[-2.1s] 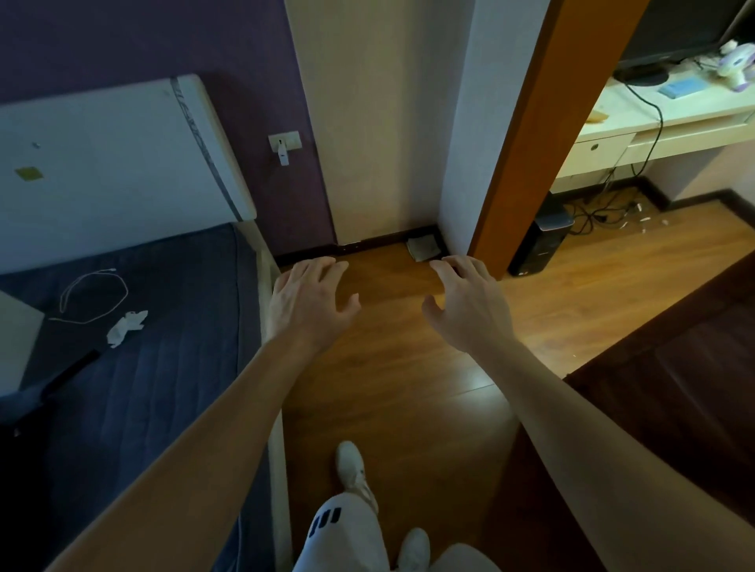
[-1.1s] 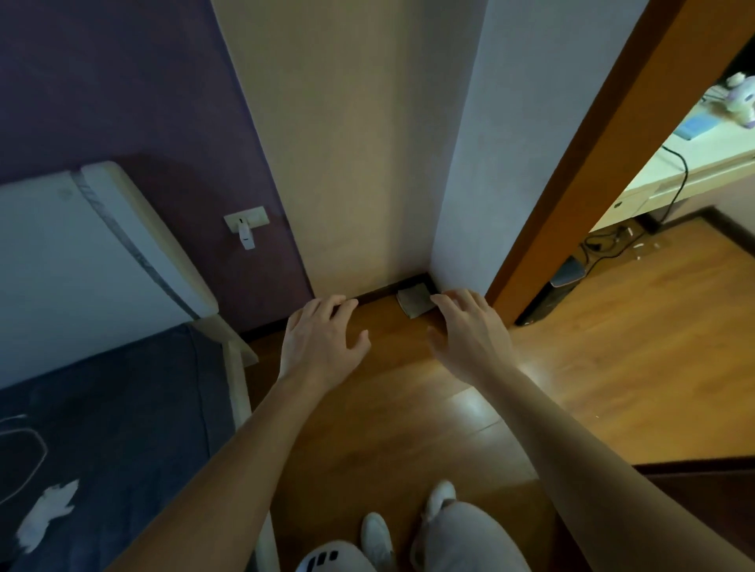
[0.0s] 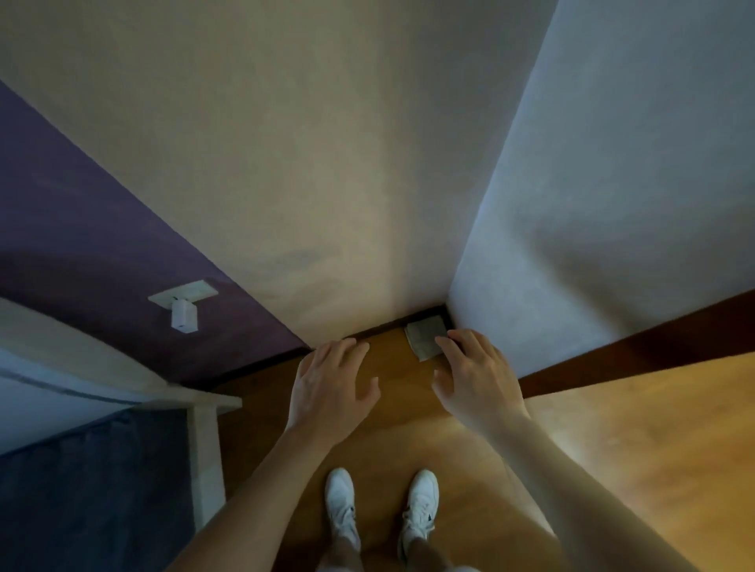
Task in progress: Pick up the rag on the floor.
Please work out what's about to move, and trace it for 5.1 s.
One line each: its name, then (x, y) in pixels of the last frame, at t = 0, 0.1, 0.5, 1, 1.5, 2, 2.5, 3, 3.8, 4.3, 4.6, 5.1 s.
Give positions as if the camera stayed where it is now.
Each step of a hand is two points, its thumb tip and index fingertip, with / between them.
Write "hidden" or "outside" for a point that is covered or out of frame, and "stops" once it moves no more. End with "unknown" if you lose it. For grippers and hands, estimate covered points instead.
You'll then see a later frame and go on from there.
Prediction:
gray cloth rag: (426, 337) (426, 337) (426, 337) (426, 337) (420, 362) (415, 381) (413, 392) (411, 393) (418, 393) stops
left hand: (374, 378)/(363, 344) (378, 379)/(370, 348) (395, 387)/(394, 368) (412, 379)/(418, 363) (402, 388)/(410, 370) (399, 403)/(410, 385) (393, 403)/(405, 393) (400, 385)/(398, 387) (398, 411)/(409, 402) (403, 412)/(414, 395) (411, 393)/(411, 386) (412, 389)/(410, 376)
right hand: (435, 372)/(440, 336) (432, 378)/(438, 345) (421, 399)/(427, 379) (422, 377)/(427, 360) (409, 397)/(414, 378) (420, 408)/(421, 386) (419, 416)/(419, 400) (425, 392)/(429, 388) (420, 412)/(419, 397) (413, 409)/(414, 397) (422, 390)/(425, 390) (418, 385)/(425, 374)

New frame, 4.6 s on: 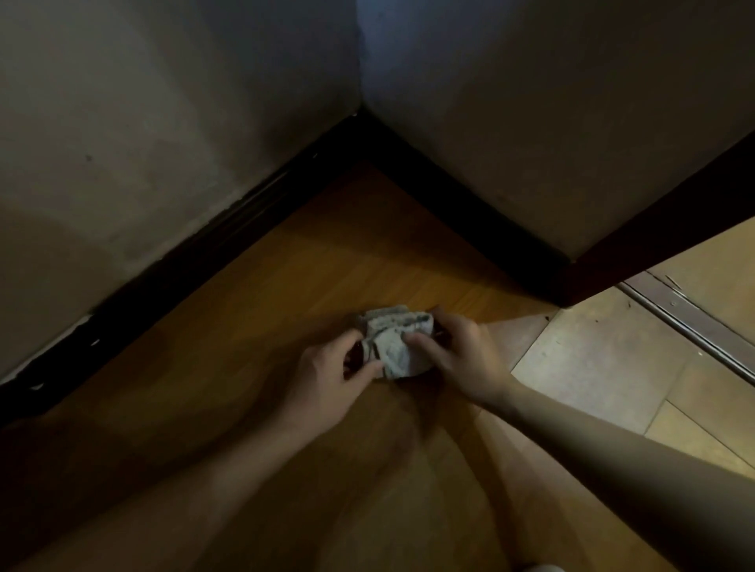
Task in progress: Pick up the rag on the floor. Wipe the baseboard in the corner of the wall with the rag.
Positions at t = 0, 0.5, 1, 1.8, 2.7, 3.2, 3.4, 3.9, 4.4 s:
gray cloth rag: (398, 343) (394, 340) (331, 336) (52, 394) (118, 347) (120, 343) (68, 383) (143, 326) (128, 334)
left hand: (380, 360)/(369, 342) (377, 346)/(354, 317) (264, 367)/(260, 353) (188, 485)/(146, 458) stops
right hand: (407, 335)/(414, 331) (387, 331)/(392, 295) (335, 354)/(317, 337) (60, 395)/(70, 380) (131, 353)/(142, 337) (131, 349)/(146, 335) (93, 384)/(98, 368) (147, 329)/(165, 313) (141, 340)/(154, 325)

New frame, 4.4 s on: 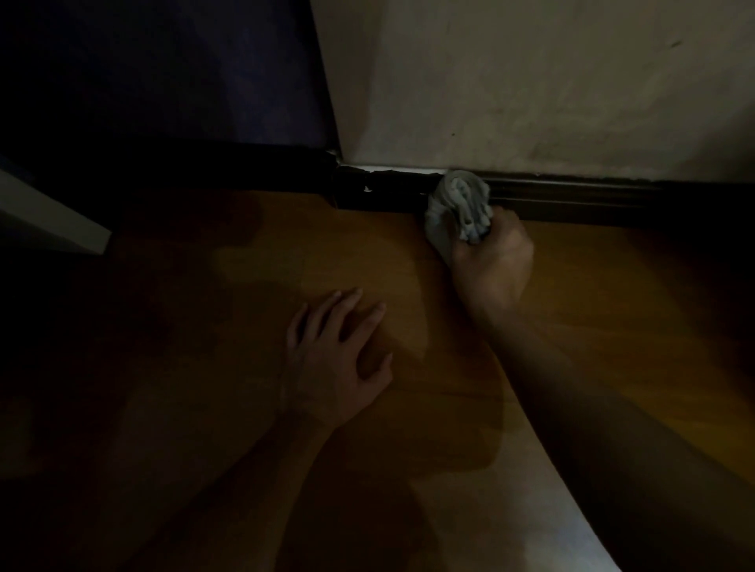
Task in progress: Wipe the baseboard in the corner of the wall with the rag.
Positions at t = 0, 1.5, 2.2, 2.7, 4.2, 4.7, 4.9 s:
gray cloth rag: (458, 212) (478, 215) (555, 220) (546, 218) (633, 224) (560, 219) (510, 216)
left hand: (384, 356)/(379, 305) (413, 349)/(404, 300) (462, 354)/(465, 304) stops
right hand: (461, 226)/(474, 222) (476, 223)/(493, 227) (558, 235)/(569, 234) (547, 236)/(560, 231) (634, 240)/(646, 239) (558, 238)/(576, 232) (514, 241)/(533, 222)

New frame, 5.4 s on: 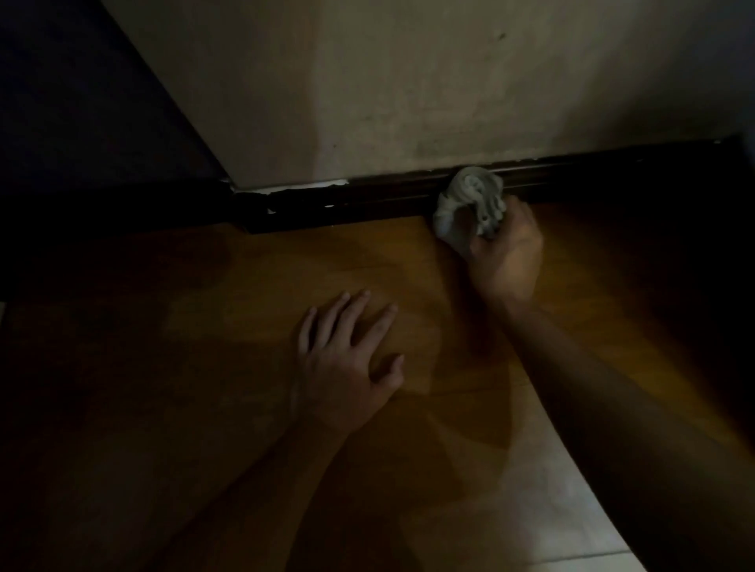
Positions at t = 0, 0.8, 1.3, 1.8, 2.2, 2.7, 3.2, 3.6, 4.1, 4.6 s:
gray cloth rag: (470, 206) (551, 200) (551, 199) (497, 205) (570, 199) (567, 199) (615, 196) (560, 200) (577, 199) (640, 200)
left hand: (393, 357)/(389, 308) (463, 341)/(458, 295) (464, 340)/(459, 293) (460, 340)/(456, 297) (462, 338)/(458, 293) (461, 339)/(459, 294) (460, 340)/(457, 293) (461, 340)/(458, 294) (461, 341)/(460, 294) (475, 338)/(474, 292)
right hand: (475, 226)/(487, 217) (553, 219)/(569, 210) (551, 224)/(563, 215) (498, 230)/(511, 218) (570, 221)/(586, 213) (566, 222)/(583, 212) (616, 212)/(625, 205) (565, 223)/(572, 215) (583, 223)/(590, 212) (641, 192)/(636, 209)

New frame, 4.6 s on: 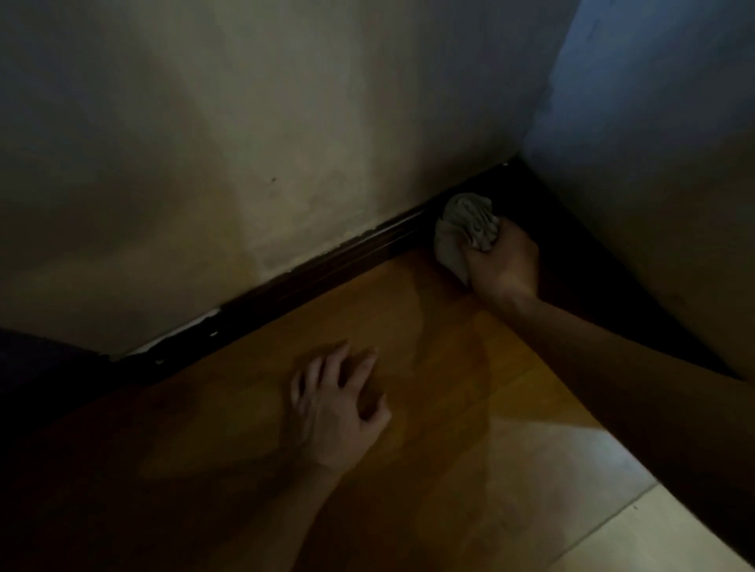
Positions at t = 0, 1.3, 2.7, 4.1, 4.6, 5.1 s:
gray cloth rag: (465, 232) (489, 219) (484, 215) (523, 227) (562, 273) (555, 262)
left hand: (386, 399)/(374, 354) (395, 383)/(412, 340) (399, 381)/(414, 345) (392, 387)/(410, 349) (429, 386)/(458, 346) (442, 379)/(467, 348)
right hand: (458, 231)/(469, 236) (486, 220)/(495, 215) (478, 211)/(489, 211) (526, 232)/(527, 248) (566, 280)/(564, 298) (554, 261)/(560, 284)

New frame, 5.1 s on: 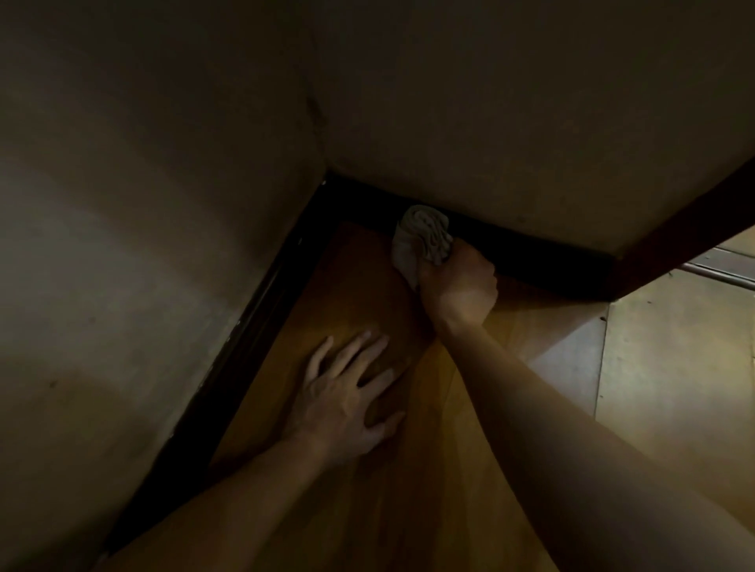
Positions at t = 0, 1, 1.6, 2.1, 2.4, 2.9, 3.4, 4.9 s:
gray cloth rag: (421, 242) (442, 250) (419, 241) (471, 260) (465, 256) (463, 258) (445, 253) (453, 254)
right hand: (421, 242)/(438, 256) (440, 247)/(465, 258) (420, 246)/(434, 256) (477, 259)/(495, 269) (471, 258)/(484, 264) (467, 255)/(483, 267) (449, 253)/(463, 264) (448, 254)/(469, 271)

